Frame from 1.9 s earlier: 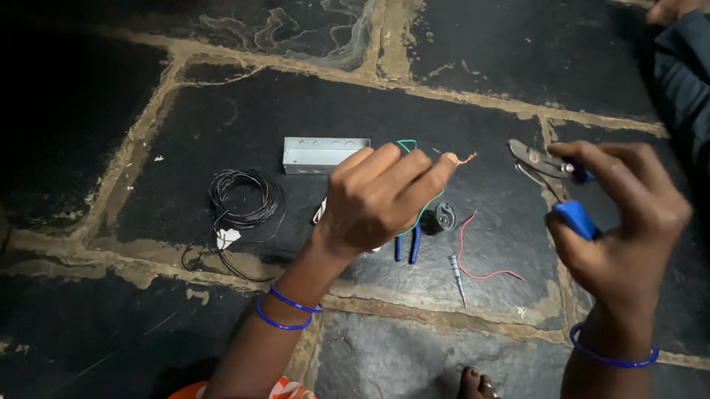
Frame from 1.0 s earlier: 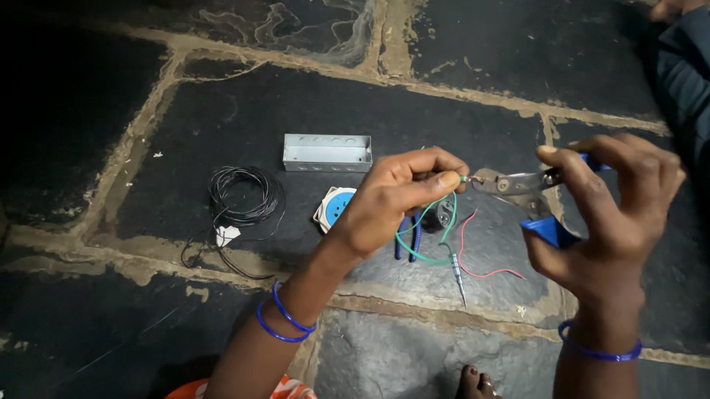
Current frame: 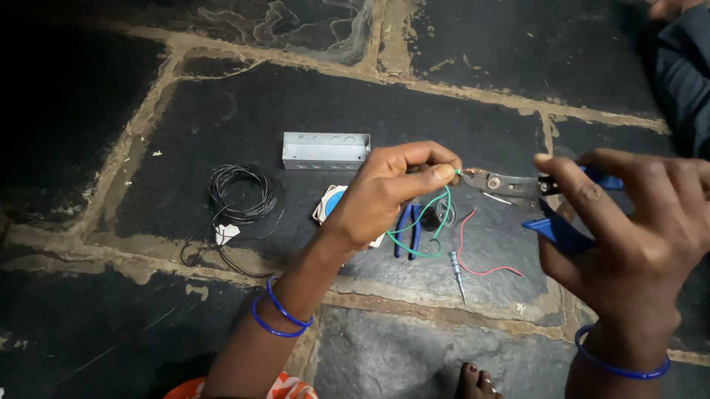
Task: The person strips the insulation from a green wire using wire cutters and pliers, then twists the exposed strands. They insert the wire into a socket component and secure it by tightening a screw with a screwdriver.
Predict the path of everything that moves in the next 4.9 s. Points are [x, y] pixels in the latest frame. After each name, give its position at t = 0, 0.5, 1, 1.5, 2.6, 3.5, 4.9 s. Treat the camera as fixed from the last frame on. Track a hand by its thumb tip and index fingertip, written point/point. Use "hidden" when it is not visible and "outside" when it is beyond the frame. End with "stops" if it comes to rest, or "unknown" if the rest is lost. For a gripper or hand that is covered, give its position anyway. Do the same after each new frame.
green wire: [426, 208] [445, 191] [440, 196] [445, 191] [445, 191] [436, 186] [447, 190]
small blue-handled wire stripper: [541, 197] [538, 202] [544, 183] [531, 180] [505, 178] [484, 167] [478, 171]
left hand: [450, 169]/[465, 177] [455, 163]/[457, 161] [445, 161]/[444, 161] [450, 161]/[448, 160] [449, 159]/[448, 149] [417, 144]/[423, 135] [428, 148]/[441, 133]
right hand: [554, 201]/[548, 162] [547, 222]/[539, 177] [544, 209]/[552, 144] [538, 210]/[539, 145] [521, 193]/[521, 154] [487, 194]/[499, 132] [485, 192]/[485, 156]

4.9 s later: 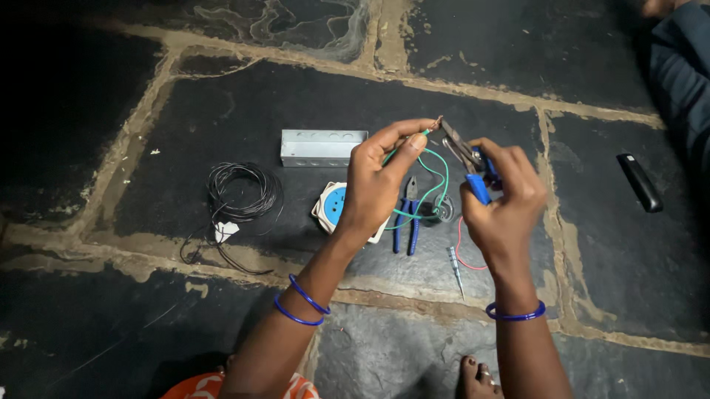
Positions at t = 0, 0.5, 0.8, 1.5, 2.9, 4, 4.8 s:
green wire: [439, 182] [438, 181] [439, 183] [429, 183] [416, 185] [416, 165] [401, 163]
small blue-handled wire stripper: [470, 163] [468, 173] [462, 173] [470, 170] [453, 199] [496, 249] [496, 249]
large blue-handled pliers: [407, 215] [407, 215] [407, 215] [407, 215] [407, 215] [414, 214] [454, 184]
left hand: [421, 140]/[433, 125] [426, 141]/[432, 127] [426, 140]/[434, 141] [431, 141]/[435, 138] [402, 172]/[415, 163] [378, 137]/[383, 132] [372, 96]/[372, 81]
right hand: [477, 184]/[477, 148] [458, 200]/[460, 150] [453, 201]/[452, 149] [456, 195]/[456, 152] [437, 198]/[439, 175] [394, 240]/[410, 230] [456, 221]/[451, 214]

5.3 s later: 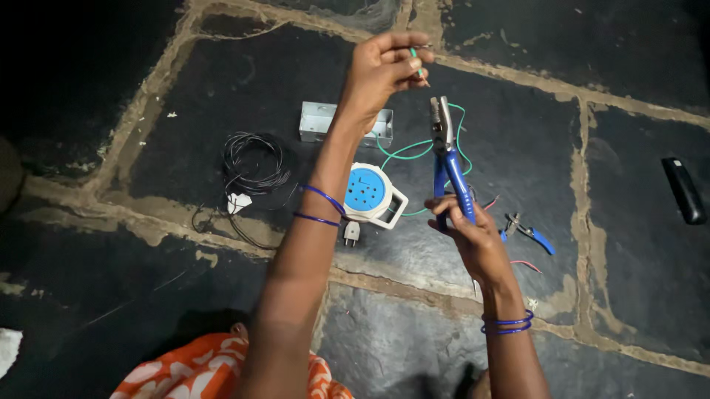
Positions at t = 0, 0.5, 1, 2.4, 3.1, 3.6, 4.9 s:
green wire: [424, 146] [418, 147] [414, 147] [418, 141] [418, 141] [417, 140] [409, 142]
large blue-handled pliers: [448, 161] [446, 161] [442, 163] [446, 168] [465, 151] [461, 149] [438, 182]
left hand: [416, 61]/[425, 39] [430, 73]/[442, 47] [430, 69]/[441, 45] [442, 49]/[445, 33] [445, 57]/[445, 48] [441, 56]/[442, 45] [428, 49]/[439, 24]
right hand: [455, 210]/[438, 210] [457, 202]/[438, 207] [450, 200]/[441, 206] [445, 202]/[439, 197] [470, 201]/[470, 180] [473, 202]/[474, 173] [474, 211]/[465, 213]

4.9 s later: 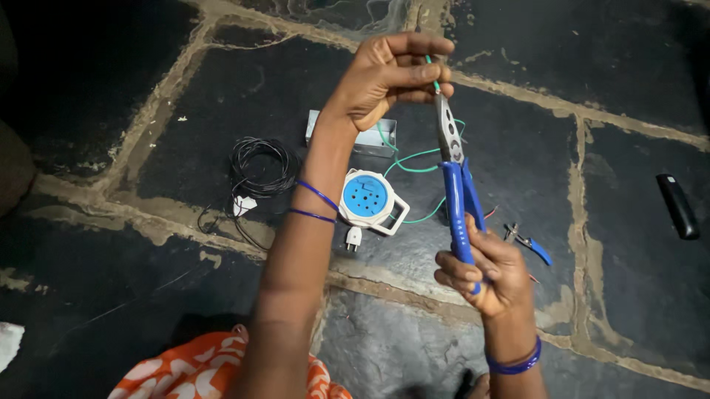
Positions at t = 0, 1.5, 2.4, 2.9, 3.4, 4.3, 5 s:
green wire: [416, 155] [418, 155] [422, 153] [423, 152] [420, 151] [469, 137] [421, 151]
large blue-handled pliers: [457, 177] [473, 151] [477, 151] [471, 148] [455, 161] [449, 160] [455, 158]
left hand: [436, 71]/[446, 49] [439, 70]/[441, 61] [437, 58]/[428, 54] [449, 72]/[446, 85] [440, 66]/[451, 77] [442, 73]/[449, 83] [429, 43]/[435, 54]
right hand: [476, 223]/[468, 224] [475, 211]/[475, 179] [484, 208]/[484, 177] [477, 212]/[476, 179] [475, 210]/[454, 200] [457, 213]/[441, 203] [451, 220]/[449, 194]

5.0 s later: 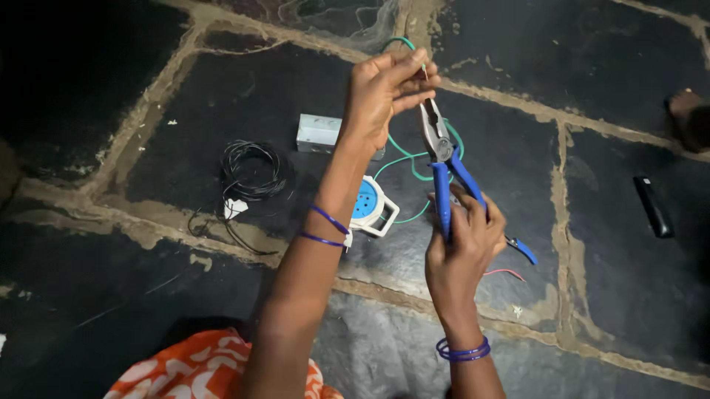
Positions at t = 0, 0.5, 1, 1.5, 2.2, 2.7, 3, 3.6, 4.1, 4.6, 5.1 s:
left hand: [420, 53]/[426, 64] [432, 65]/[439, 79] [433, 68]/[442, 82] [426, 67]/[440, 79] [418, 72]/[428, 81] [402, 47]/[417, 55] [419, 61]/[432, 68] [425, 65]/[437, 75] [424, 63]/[435, 74] [426, 62]/[437, 75] [443, 96]/[447, 76]
right hand: [443, 225]/[440, 199] [451, 221]/[451, 191] [453, 219]/[456, 193] [435, 216]/[430, 201] [434, 223]/[431, 199] [416, 224]/[416, 209] [433, 220]/[432, 198] [451, 224]/[448, 191] [453, 224]/[451, 194] [454, 217]/[453, 194] [453, 221]/[447, 189]

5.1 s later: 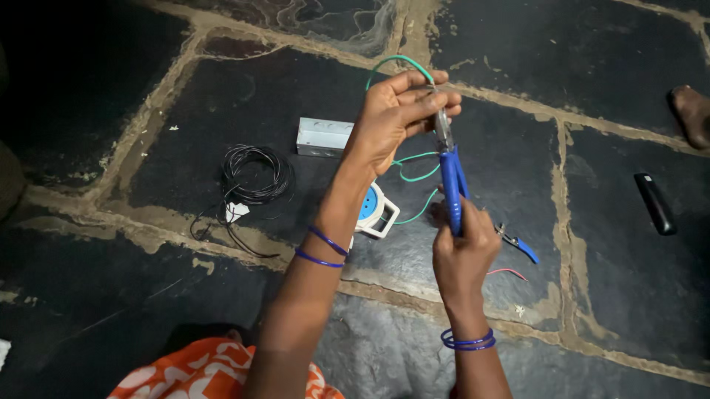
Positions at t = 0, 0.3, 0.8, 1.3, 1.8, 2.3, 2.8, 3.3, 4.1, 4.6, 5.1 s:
green wire: [410, 158] [413, 156] [404, 161] [405, 161] [393, 163] [394, 162] [399, 162] [398, 163] [401, 164] [393, 165] [415, 164]
large blue-handled pliers: [450, 163] [445, 162] [436, 170] [437, 172] [420, 176] [428, 164] [444, 158] [443, 157] [437, 166] [426, 172] [433, 214]
left hand: [439, 97]/[443, 77] [434, 93]/[438, 89] [419, 84]/[420, 77] [419, 77]/[421, 76] [400, 71]/[400, 73] [400, 63]/[398, 73] [417, 74]/[413, 81] [418, 71]/[412, 77] [420, 90]/[421, 82] [411, 89]/[412, 79] [387, 95]/[384, 100]
right hand: [452, 222]/[445, 190] [441, 214]/[436, 192] [432, 219]/[423, 208] [435, 221]/[431, 214] [420, 225]/[408, 219] [428, 217]/[425, 196] [445, 222]/[436, 190] [446, 222]/[439, 191] [431, 215]/[427, 205] [430, 219]/[417, 218] [428, 239]/[429, 240]

